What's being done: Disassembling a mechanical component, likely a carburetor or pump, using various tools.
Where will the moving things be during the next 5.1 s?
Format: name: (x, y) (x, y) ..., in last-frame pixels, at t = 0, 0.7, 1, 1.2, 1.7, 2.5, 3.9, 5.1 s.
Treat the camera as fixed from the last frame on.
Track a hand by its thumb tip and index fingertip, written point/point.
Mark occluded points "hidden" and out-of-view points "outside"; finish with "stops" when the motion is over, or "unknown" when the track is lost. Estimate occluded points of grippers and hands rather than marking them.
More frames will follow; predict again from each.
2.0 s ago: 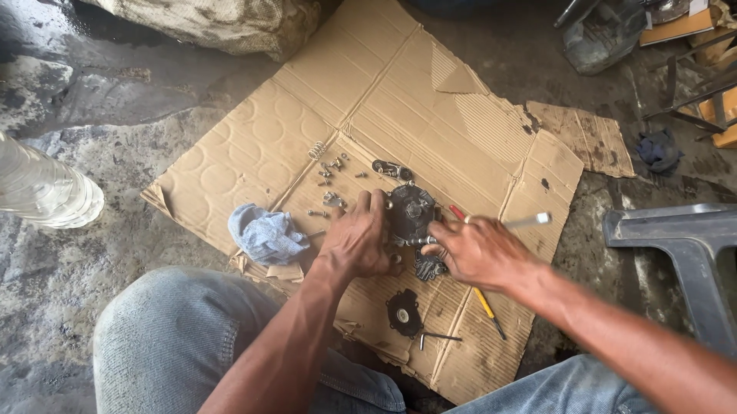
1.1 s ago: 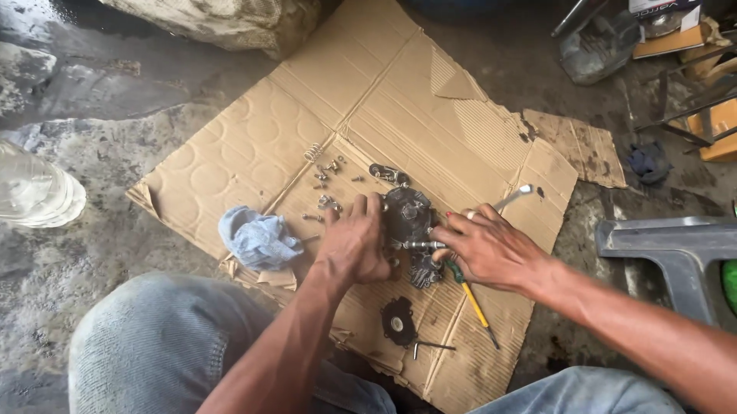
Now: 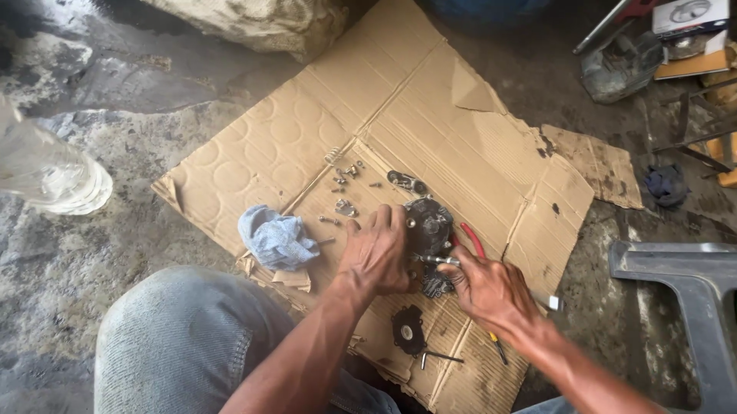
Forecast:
L-shaped metal socket wrench: (507, 285) (510, 248) (486, 211) (478, 207) (487, 213) (502, 249) (499, 193) (485, 208)
right hand: (450, 272)/(447, 255) (479, 268)/(463, 248) (471, 260)/(446, 251) (465, 261)/(444, 251) (453, 275)/(457, 248) (446, 273)/(452, 248) (476, 190)/(471, 186) (439, 191)/(444, 185)

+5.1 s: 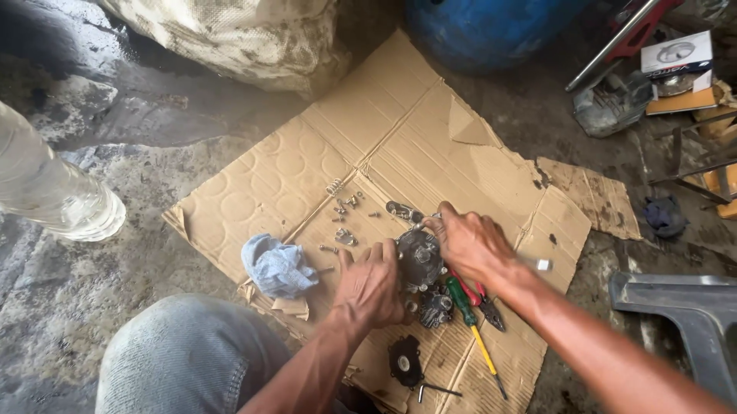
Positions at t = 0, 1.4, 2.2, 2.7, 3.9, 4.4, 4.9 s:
L-shaped metal socket wrench: (484, 241) (443, 178) (485, 204) (486, 257) (473, 201) (488, 216) (488, 222)
right hand: (438, 224)/(443, 218) (457, 210)/(437, 208) (450, 217)/(450, 210) (440, 226)/(446, 215) (462, 212)/(439, 215) (441, 223)/(449, 216) (433, 225)/(449, 220)

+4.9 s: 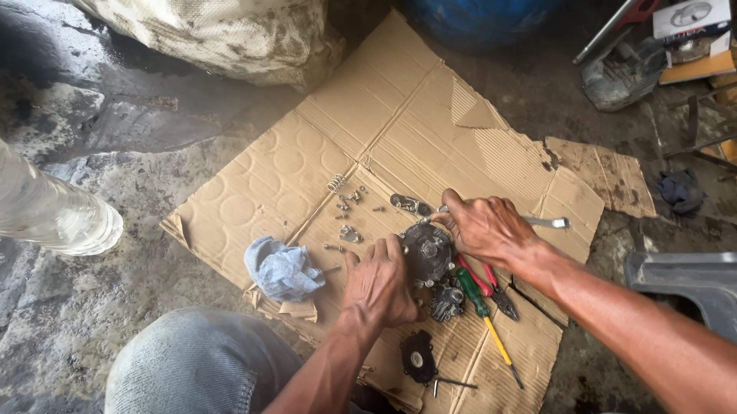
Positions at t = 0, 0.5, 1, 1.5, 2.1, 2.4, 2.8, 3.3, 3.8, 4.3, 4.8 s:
L-shaped metal socket wrench: (497, 215) (501, 228) (489, 261) (538, 304) (532, 329) (541, 343) (542, 319) stops
round black pump body: (425, 252) (427, 252) (430, 271) (426, 261) (425, 269) (426, 272) (407, 283) (410, 307) (413, 305) (406, 307) (406, 307)
left hand: (420, 317)/(390, 245) (413, 303)/(394, 250) (414, 303)/(409, 270) (398, 294)/(401, 267) (397, 258)/(402, 245) (398, 267)/(389, 244) (391, 256)/(386, 239) (412, 270)/(407, 261) (414, 273)/(404, 262) (337, 227)/(339, 209) (329, 193)/(327, 182)
right hand: (440, 218)/(456, 212) (442, 216)/(456, 204) (451, 219)/(459, 237) (527, 244)/(513, 264) (501, 272)/(490, 285) (496, 282)/(492, 279) (425, 291)/(439, 278) (421, 335)/(429, 346) (434, 317)/(437, 303) (496, 282)/(484, 261) (491, 261)/(485, 242)

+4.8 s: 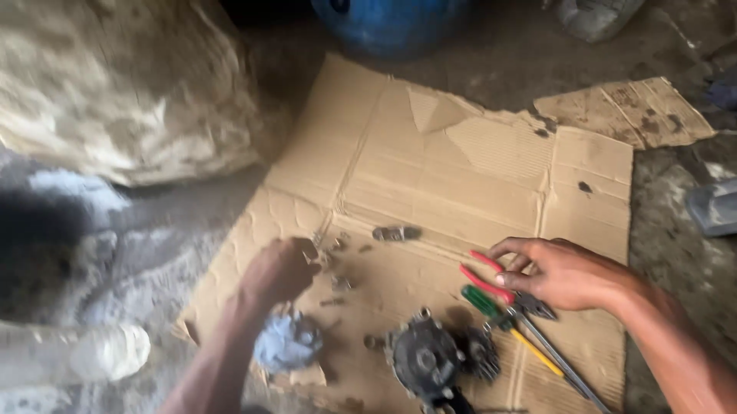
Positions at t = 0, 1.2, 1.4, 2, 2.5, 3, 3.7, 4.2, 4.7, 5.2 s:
small silver metal pin: hidden hidden hidden hidden (425, 309) (466, 270) (457, 276) (440, 314) stops
left hand: (315, 260)/(313, 248) (335, 281)/(336, 272) (337, 281)/(338, 277) (343, 257)/(338, 252) (421, 306)/(401, 286) (334, 317)/(337, 313) (392, 289)/(400, 276) (433, 327)/(424, 307) (431, 320)/(421, 274) (415, 305)/(418, 274)
right hand: (495, 286)/(493, 260) (484, 294)/(483, 264) (482, 295)/(482, 268) (475, 300)/(475, 273) (430, 333)/(415, 308) (465, 276)/(464, 268) (469, 287)/(460, 273) (450, 323)/(443, 313) (451, 325)/(436, 295) (447, 318)/(442, 305)

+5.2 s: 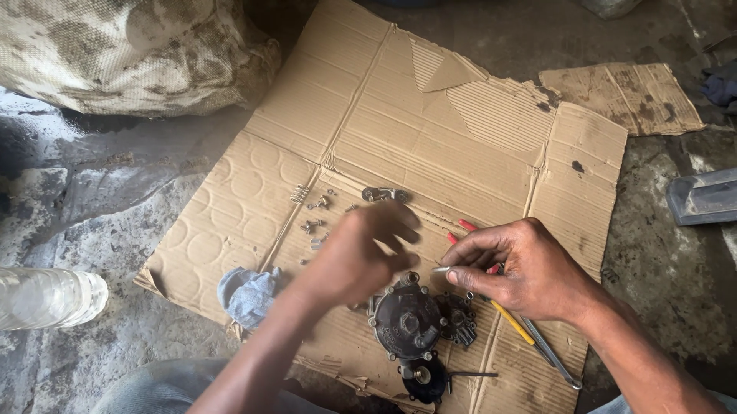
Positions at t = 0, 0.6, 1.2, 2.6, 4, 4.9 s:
small silver metal pin: (442, 269) (449, 264) (452, 264) (447, 282) (425, 288) (421, 289)
left hand: (418, 264)/(421, 232) (360, 255)/(361, 231) (369, 269)/(367, 243) (373, 269)/(368, 247) (371, 272)/(356, 254) (369, 276)/(353, 259)
right hand: (450, 280)/(444, 266) (455, 265)/(449, 255) (461, 264)/(458, 255) (458, 286)/(454, 280) (437, 296)/(433, 287) (432, 301)/(426, 290)

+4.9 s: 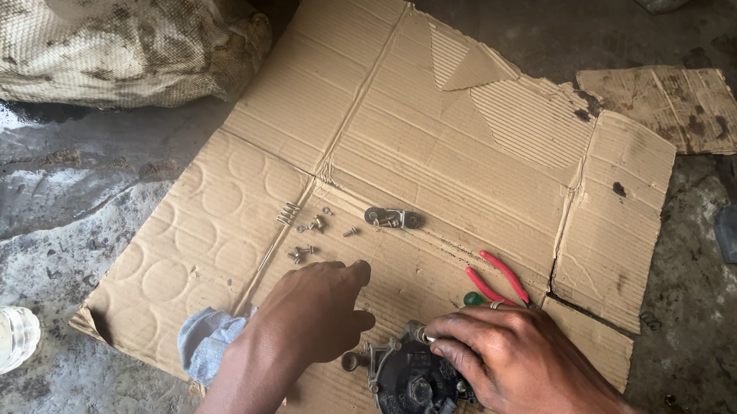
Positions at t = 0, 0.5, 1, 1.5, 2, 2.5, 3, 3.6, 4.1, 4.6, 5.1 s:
small silver metal pin: (428, 338) (428, 337) (427, 338) (447, 327) (524, 298) (467, 343) (440, 340) (439, 339) (435, 338) hidden hidden
left hand: (367, 326)/(347, 301) (368, 325)/(348, 301) (368, 326)/(348, 302) (373, 326)/(356, 297) (375, 324)/(362, 291) (379, 325)/(367, 295) (373, 325)/(354, 300) (373, 326)/(352, 299) (373, 327)/(350, 302) (264, 254)/(287, 224) (313, 260)/(313, 216)
right hand: (443, 356)/(434, 338) (443, 348)/(432, 332) (442, 351)/(432, 333) (469, 341)/(450, 325) (561, 315)/(558, 303) (496, 360)/(483, 344) (461, 356)/(456, 349) (461, 356)/(453, 345) (452, 358)/(447, 348) (477, 333)/(470, 315) (478, 324)/(472, 300)

